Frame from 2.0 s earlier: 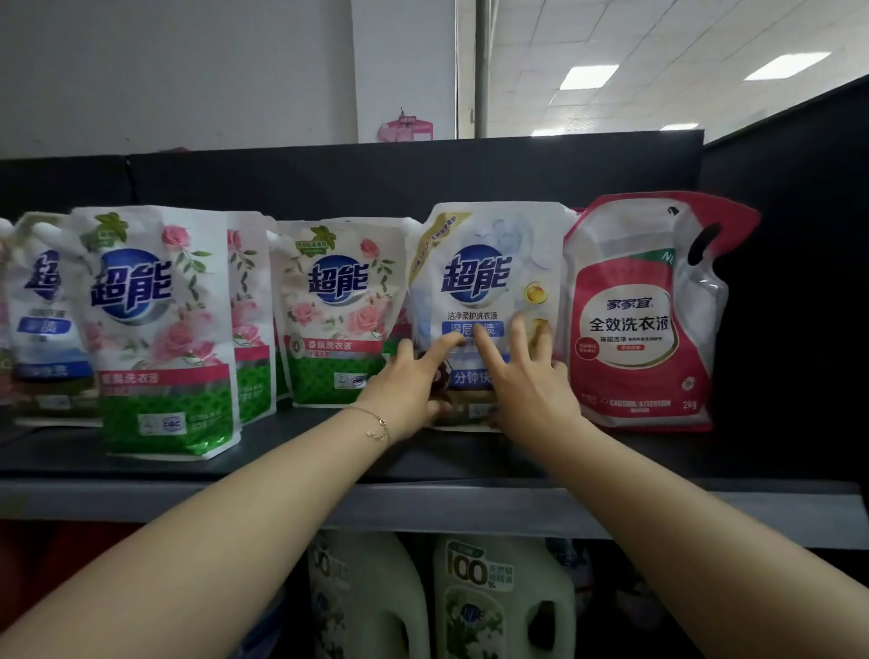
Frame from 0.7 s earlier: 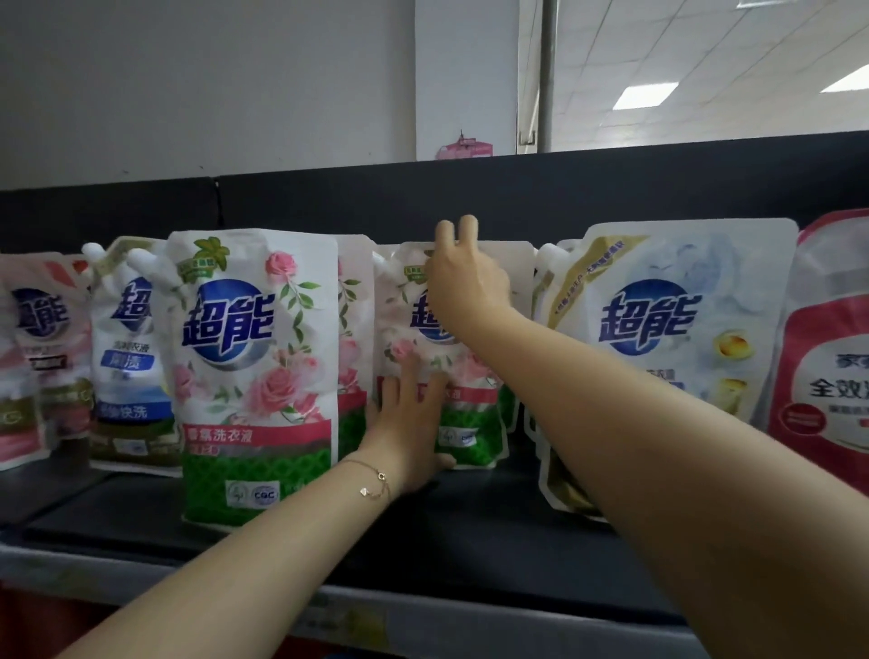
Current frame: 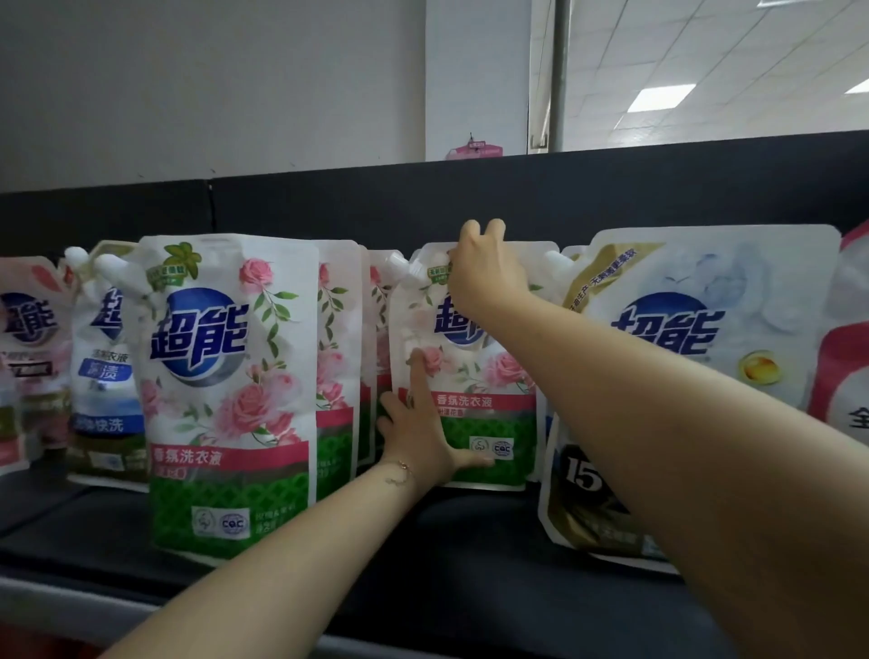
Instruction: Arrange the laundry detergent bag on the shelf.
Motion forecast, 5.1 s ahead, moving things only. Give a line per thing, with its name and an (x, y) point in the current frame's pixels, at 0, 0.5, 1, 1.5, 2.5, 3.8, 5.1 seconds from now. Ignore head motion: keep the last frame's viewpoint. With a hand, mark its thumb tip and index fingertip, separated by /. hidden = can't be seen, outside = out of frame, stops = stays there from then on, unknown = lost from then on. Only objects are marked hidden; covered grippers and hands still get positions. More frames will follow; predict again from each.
white and green rose-print detergent pouch: (231, 394) (231, 394) (231, 394) (244, 395) (276, 383) (357, 388) (357, 388)
white and blue Chaoneng detergent pouch: (109, 367) (109, 367) (109, 367) (109, 367) (109, 367) (122, 364) (132, 363)
left hand: (500, 454)/(417, 347) (462, 436)/(443, 402) (244, 519)/(235, 515) (181, 442)/(176, 402) (141, 438)/(196, 407) (80, 370)/(94, 337) (112, 370)/(74, 350)
right hand: (474, 274)/(473, 244) (430, 302)/(425, 254) (315, 409)/(338, 405) (254, 389)/(359, 367) (239, 371)/(325, 380) (118, 323)/(170, 301) (110, 291)/(189, 270)

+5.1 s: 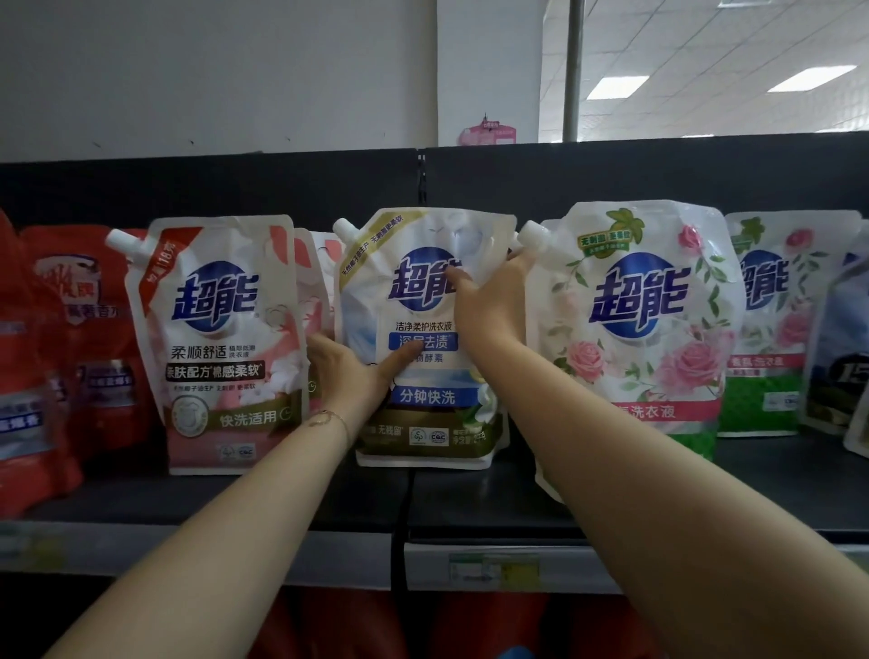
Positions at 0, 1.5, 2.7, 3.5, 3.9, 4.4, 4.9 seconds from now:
white and blue Chaoneng detergent pouch: (425, 337) (444, 332) stops
red Diao detergent pouch: (24, 367) (24, 367) (24, 367) (24, 367) (19, 350) (24, 355) outside
left hand: (419, 344)/(340, 328) (283, 436)/(262, 390) (227, 423)/(167, 356) (133, 451)/(131, 456) outside outside outside
right hand: (449, 261)/(514, 239) (325, 418)/(328, 381) (244, 385)/(301, 352) (89, 395)/(122, 395) outside/(42, 387) outside/(38, 371) outside/(20, 371)

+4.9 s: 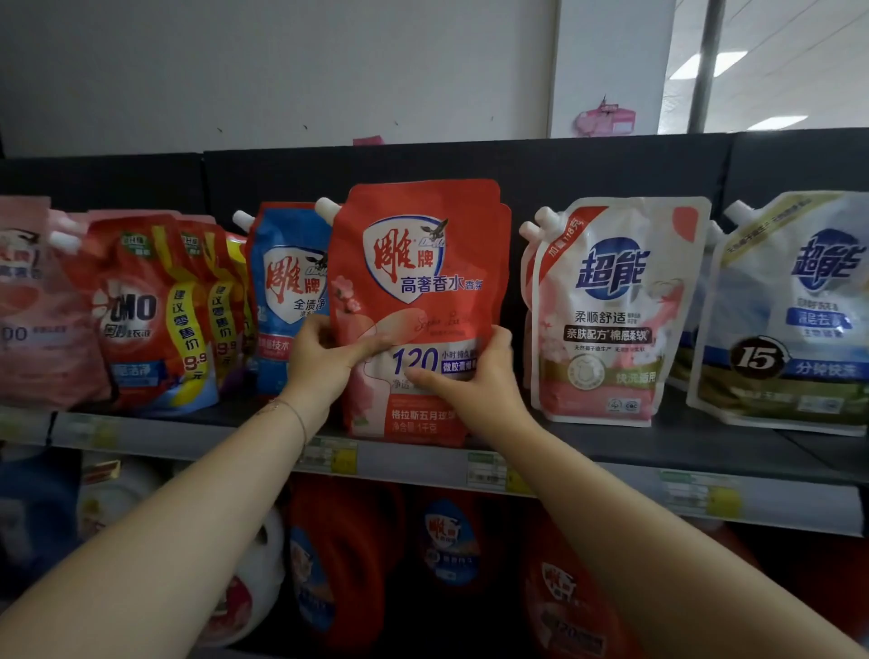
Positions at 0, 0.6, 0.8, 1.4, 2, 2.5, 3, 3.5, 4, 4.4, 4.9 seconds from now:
red Diao detergent pouch: (414, 312) (428, 314) (445, 312) (455, 310) (452, 304) (451, 312) stops
blue Diao detergent pouch with red trim: (289, 299) (289, 299) (289, 299) (289, 299) (289, 299) (289, 299) (289, 299) (289, 299) (302, 299) stops
left hand: (398, 335)/(350, 320) (415, 324)/(397, 323) (431, 325)/(414, 324) (441, 359)/(365, 277) (429, 416)/(412, 317) (404, 413)/(409, 336) (302, 423)/(312, 371) (258, 398)/(252, 367) (291, 382)/(274, 280) (297, 371)/(268, 278) (294, 368)/(293, 300)
right hand: (405, 372)/(467, 328) (433, 368)/(447, 348) (454, 366)/(467, 348) (451, 383)/(457, 323) (419, 410)/(436, 321) (432, 414)/(431, 355) (340, 428)/(348, 406) (278, 386)/(293, 354) (316, 373)/(343, 292) (334, 361)/(354, 294) (320, 362)/(351, 290)

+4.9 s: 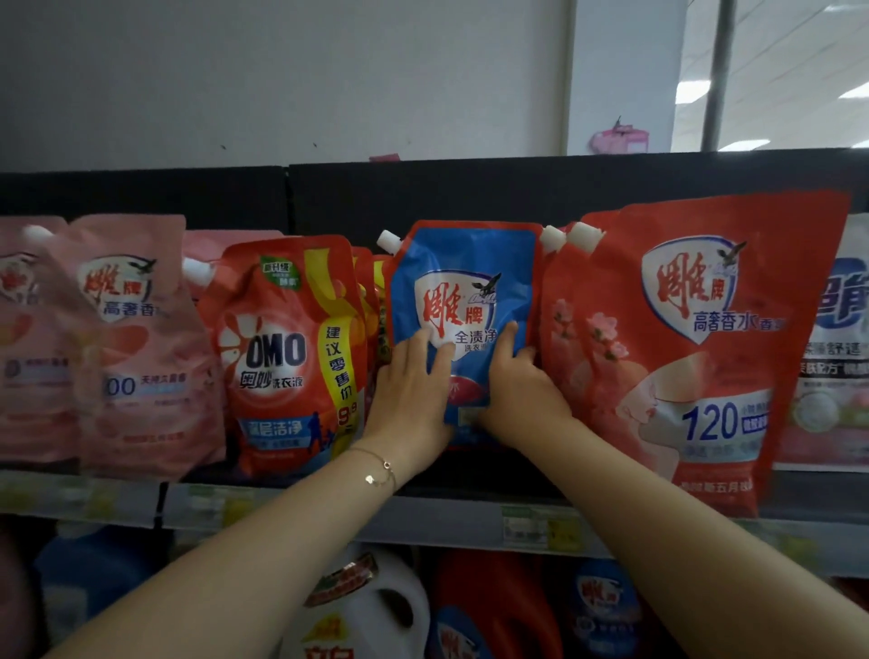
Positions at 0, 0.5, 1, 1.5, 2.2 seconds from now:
red and yellow OMO detergent pouch: (288, 356) (288, 356) (287, 351) (305, 349) (280, 351)
left hand: (454, 415)/(452, 334) (342, 429)/(340, 394) (290, 452)/(251, 317) (316, 418)/(282, 305) (254, 455)/(265, 384)
right hand: (478, 405)/(512, 320) (372, 410)/(388, 388) (264, 468)/(298, 320) (284, 449)/(322, 310) (309, 439)/(319, 355)

